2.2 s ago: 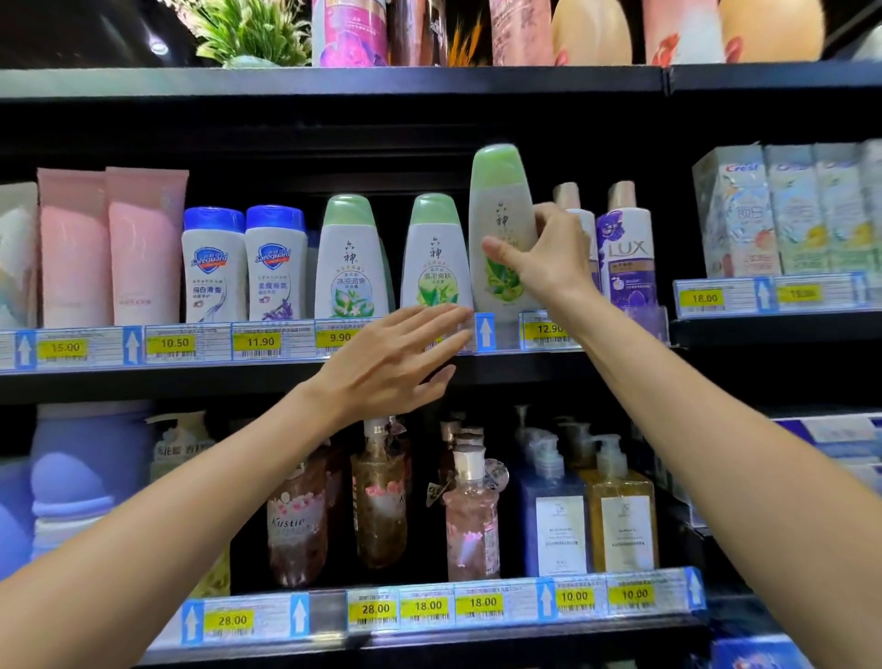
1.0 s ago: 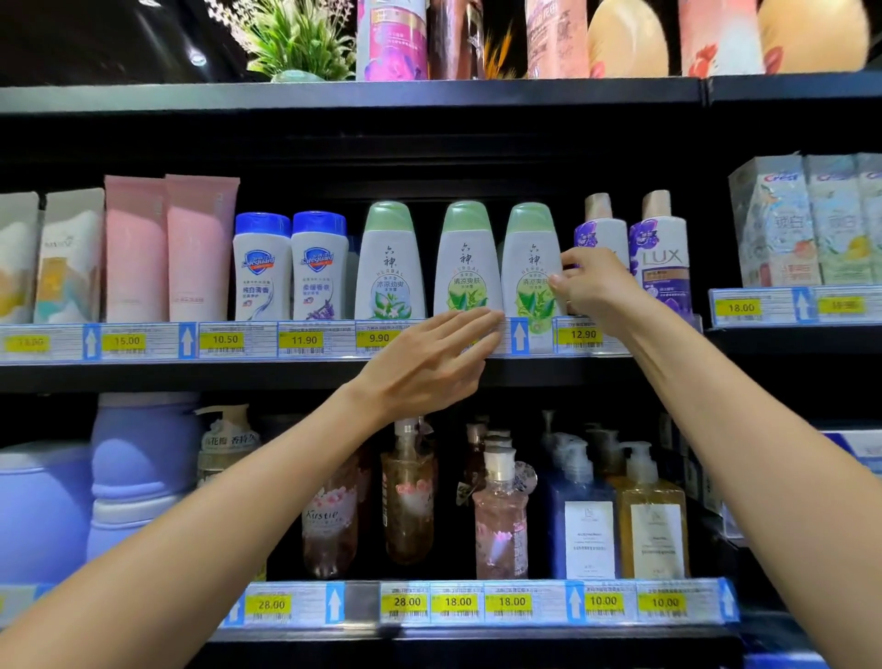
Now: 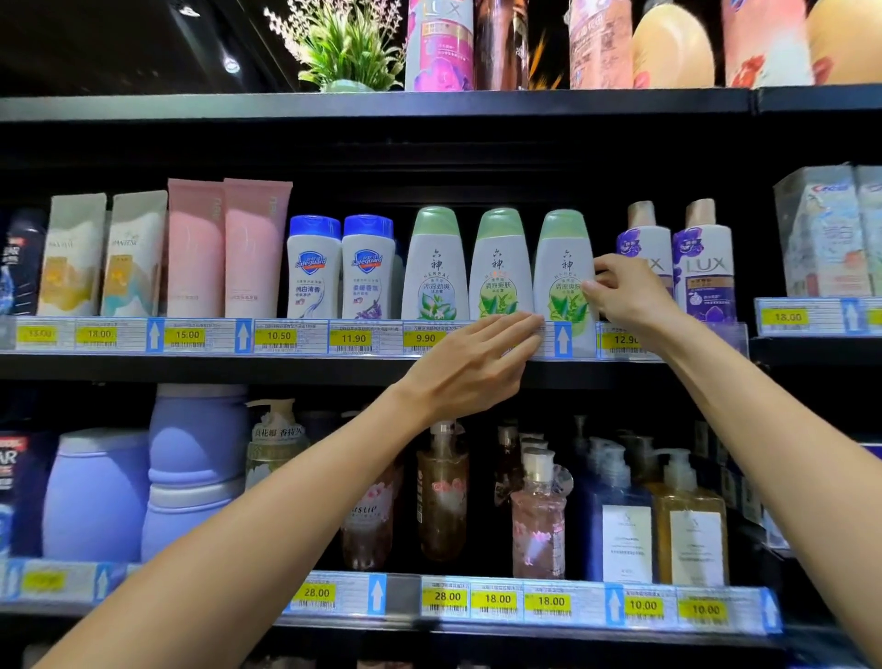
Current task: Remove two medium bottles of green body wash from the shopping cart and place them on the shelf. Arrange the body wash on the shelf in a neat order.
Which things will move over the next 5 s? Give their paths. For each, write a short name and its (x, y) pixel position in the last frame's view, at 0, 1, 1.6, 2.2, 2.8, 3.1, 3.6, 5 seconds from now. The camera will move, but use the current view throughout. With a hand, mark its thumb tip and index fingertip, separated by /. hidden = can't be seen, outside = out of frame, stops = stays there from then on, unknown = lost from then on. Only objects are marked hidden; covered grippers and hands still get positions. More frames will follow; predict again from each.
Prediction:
pink Kustie floral pump bottle: (369, 510) (369, 510) (369, 510) (369, 510) (369, 510) (369, 510) (369, 510) (366, 490)
left hand: (515, 359)/(530, 333) (423, 284)/(412, 268) (419, 283)/(409, 264) (502, 338)/(502, 316) (508, 367)/(515, 345) (507, 366)/(515, 346) (499, 372)/(505, 353) (388, 511)/(354, 517)
right hand: (581, 279)/(579, 267) (506, 293)/(529, 296) (558, 266)/(566, 251) (559, 295)/(572, 286) (561, 295)/(567, 287) (562, 294)/(565, 287) (602, 288)/(615, 261) (414, 503)/(443, 515)

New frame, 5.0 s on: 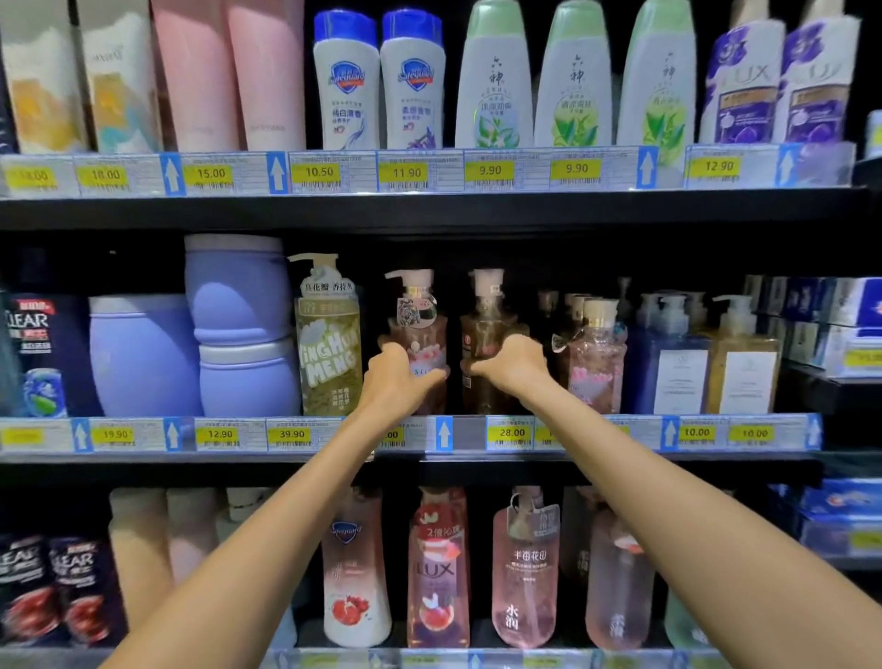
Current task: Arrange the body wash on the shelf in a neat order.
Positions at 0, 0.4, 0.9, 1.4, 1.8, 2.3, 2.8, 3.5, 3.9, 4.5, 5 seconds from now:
left hand: (441, 367)/(408, 373) (440, 375)/(398, 368) (434, 378)/(397, 370) (434, 379)/(399, 371) (455, 361)/(426, 326) (679, 383)/(641, 349) (669, 368)/(652, 363) (679, 344)/(664, 351) (672, 350)/(659, 357) (676, 351)/(643, 343) (686, 362)/(643, 328)
right hand: (464, 361)/(496, 368) (464, 380)/(513, 361) (470, 378)/(512, 364) (470, 381)/(516, 356) (660, 372)/(661, 365) (751, 382)/(791, 346) (743, 354)/(749, 326) (751, 354)/(755, 339) (752, 354)/(759, 319) (773, 348)/(762, 323) (777, 351)/(778, 335)

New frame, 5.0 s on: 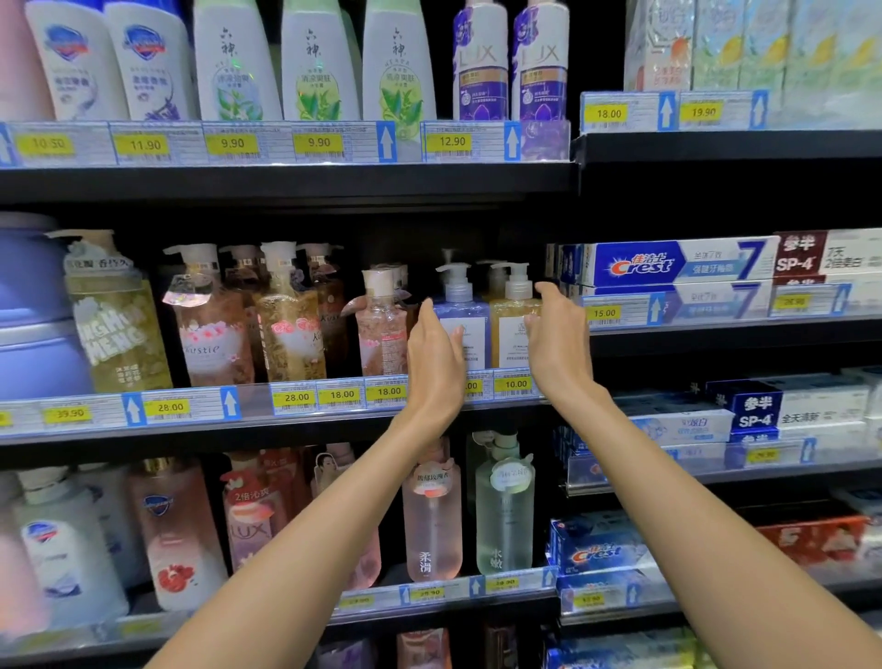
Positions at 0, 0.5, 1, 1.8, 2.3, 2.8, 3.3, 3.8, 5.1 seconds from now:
small pink floral pump bottle: (382, 331) (383, 330) (385, 331) (391, 329) (393, 330) (396, 330) stops
left hand: (453, 324)/(425, 295) (384, 335)/(352, 314) (391, 322)/(378, 340) (399, 332)/(382, 306) (401, 334)/(381, 303) (408, 334)/(379, 309) (388, 326)/(374, 312) (400, 336)/(381, 319) (403, 314)/(382, 312)
right hand: (530, 311)/(536, 296) (472, 375)/(474, 345) (438, 420)/(435, 382) (449, 426)/(442, 382) (450, 429)/(442, 382) (451, 432)/(444, 384) (452, 433)/(444, 387) (453, 431)/(444, 385) (449, 425)/(442, 387)

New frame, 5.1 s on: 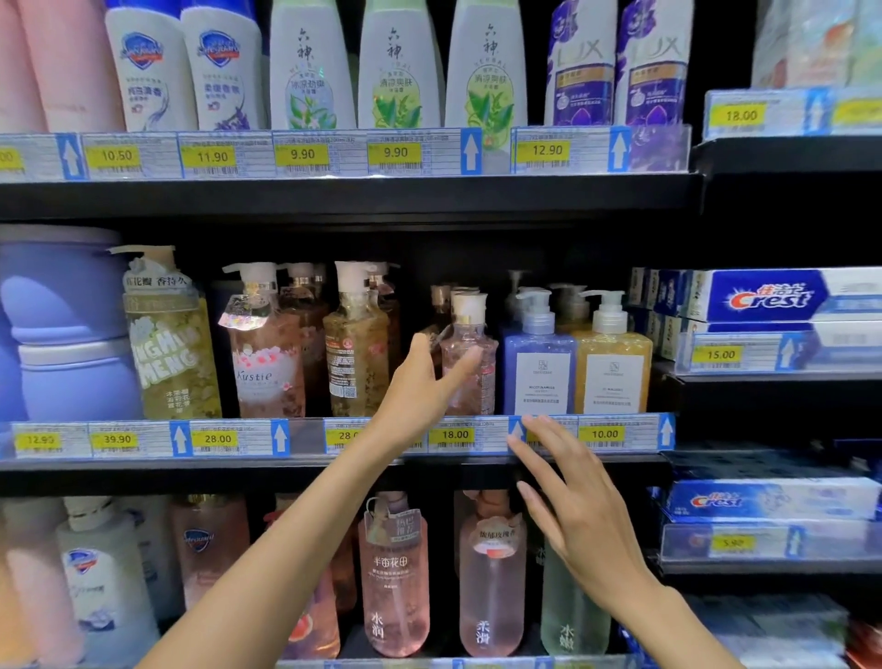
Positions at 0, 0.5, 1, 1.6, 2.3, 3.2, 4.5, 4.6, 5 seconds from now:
frosted pink pump bottle: (492, 579) (492, 579) (492, 579) (492, 562) (501, 562) (529, 557) stops
frosted green pump bottle: (575, 593) (575, 593) (575, 593) (575, 560) (582, 560) (623, 554) stops
pink LUX peach pump bottle: (311, 607) (311, 607) (311, 607) (311, 607) (311, 607) (305, 563) (320, 559) stops
clear pink pump bottle with tag: (394, 579) (394, 579) (394, 579) (394, 579) (394, 579) (404, 560) (409, 574) stops
left hand: (477, 346)/(447, 341) (481, 360)/(447, 339) (441, 562)/(436, 517) (514, 615)/(474, 600) (501, 619)/(479, 591) (322, 613)/(284, 607) outside outside outside
right hand: (525, 480)/(516, 432) (526, 485)/(519, 434) (615, 621)/(618, 564) (550, 623)/(595, 580) (578, 632)/(618, 590) (366, 614)/(419, 595) outside outside outside

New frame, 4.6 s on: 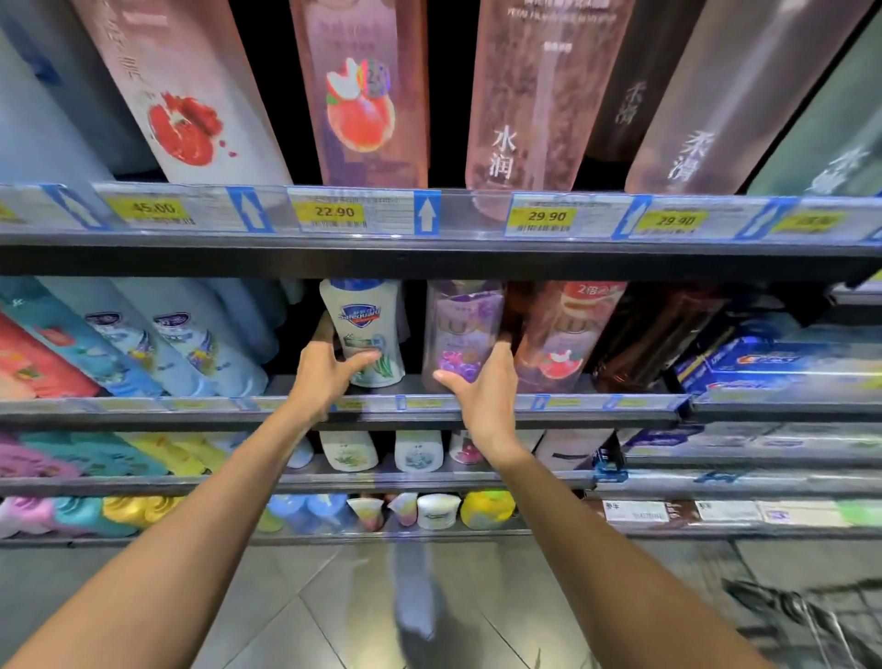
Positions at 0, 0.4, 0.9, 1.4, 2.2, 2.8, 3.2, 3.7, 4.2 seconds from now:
white and magenta LUX bottle: (466, 447) (466, 447) (466, 447) (466, 447) (474, 427) (475, 434) (476, 435) stops
plain white bottle: (518, 444) (518, 444) (518, 444) (518, 444) (522, 427) (525, 437) stops
left hand: (377, 351)/(353, 331) (373, 351)/(357, 364) (364, 357)/(342, 353) (431, 499)/(421, 477) (493, 439)/(474, 427) (489, 447)/(468, 449) (486, 453)/(462, 451) (448, 485)/(433, 463) (355, 454)/(341, 438)
right hand: (438, 370)/(476, 363) (443, 371)/(483, 355) (519, 453)/(525, 424) (536, 506)/(551, 480) (502, 444)/(529, 441) (507, 457)/(540, 442) (500, 459)/(527, 452) (483, 493)/(494, 475) (409, 458)/(438, 442)

